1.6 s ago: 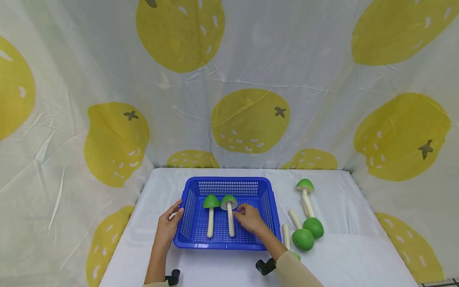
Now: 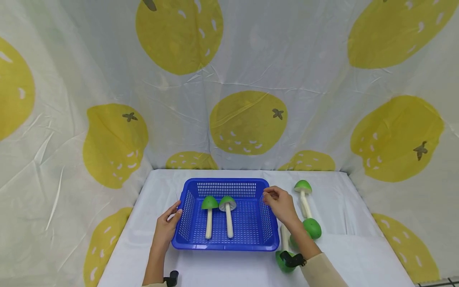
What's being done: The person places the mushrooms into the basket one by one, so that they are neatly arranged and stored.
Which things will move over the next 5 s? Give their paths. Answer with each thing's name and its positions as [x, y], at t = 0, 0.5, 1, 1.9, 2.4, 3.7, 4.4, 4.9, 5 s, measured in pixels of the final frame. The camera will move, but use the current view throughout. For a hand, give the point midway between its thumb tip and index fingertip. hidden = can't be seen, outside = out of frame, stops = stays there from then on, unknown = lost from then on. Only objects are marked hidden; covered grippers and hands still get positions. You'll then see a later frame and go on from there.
green-capped toy mushroom: [303, 195] [303, 195] [303, 195] [303, 195] [303, 195] [303, 195] [293, 196] stops
right hand: [268, 193] [282, 190] [292, 189] [303, 191] [308, 194] [313, 201] [305, 202] stops

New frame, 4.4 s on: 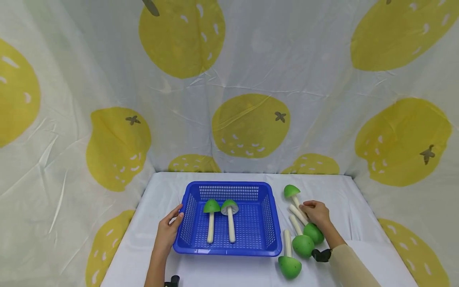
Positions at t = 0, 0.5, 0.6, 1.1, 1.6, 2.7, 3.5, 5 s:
green-capped toy mushroom: [296, 200] [293, 201] [294, 200] [304, 194] [305, 191] [296, 188] [280, 191] [253, 204]
right hand: [309, 206] [305, 207] [306, 206] [314, 201] [314, 198] [305, 195] [287, 200] [260, 213]

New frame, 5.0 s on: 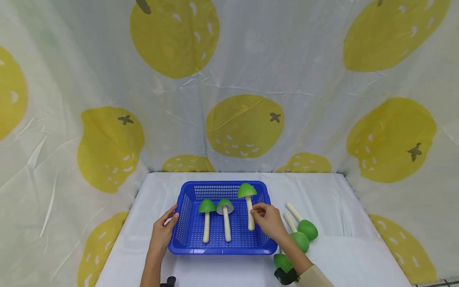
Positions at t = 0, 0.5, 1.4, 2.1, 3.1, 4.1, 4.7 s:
green-capped toy mushroom: [249, 203] [244, 206] [243, 210] [243, 216] stops
right hand: [256, 211] [251, 214] [250, 218] [251, 219] [260, 205] [288, 198] [302, 196]

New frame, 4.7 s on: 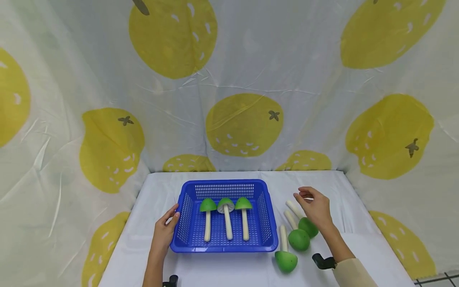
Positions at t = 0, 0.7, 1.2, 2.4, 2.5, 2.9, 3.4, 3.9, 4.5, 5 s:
green-capped toy mushroom: [302, 219] [302, 219] [302, 219] [301, 219] [301, 219] [304, 217] [305, 211] [301, 207] [292, 203] [280, 203]
right hand: [302, 194] [303, 195] [302, 200] [303, 212] [303, 212] [305, 208] [307, 200] [304, 196] [297, 191] [283, 191]

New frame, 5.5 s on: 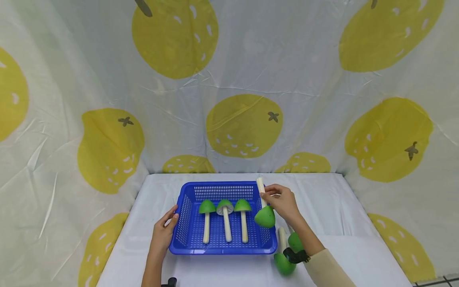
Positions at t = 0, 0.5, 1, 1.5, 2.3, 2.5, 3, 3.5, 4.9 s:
green-capped toy mushroom: [264, 206] [251, 207] [242, 209] [235, 210] [222, 214] [218, 215] [210, 216] [205, 218] [197, 226]
right hand: [267, 193] [254, 195] [245, 197] [238, 198] [226, 201] [221, 202] [214, 204] [210, 206] [202, 215]

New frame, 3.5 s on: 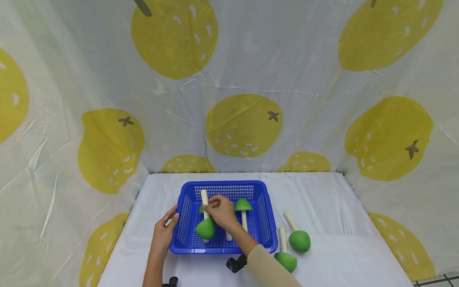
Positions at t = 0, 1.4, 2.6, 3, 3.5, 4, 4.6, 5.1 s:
green-capped toy mushroom: [206, 218] [197, 226] stops
right hand: [210, 206] [202, 215] [202, 218] [203, 219] [210, 216] [222, 211] [232, 203] [242, 199]

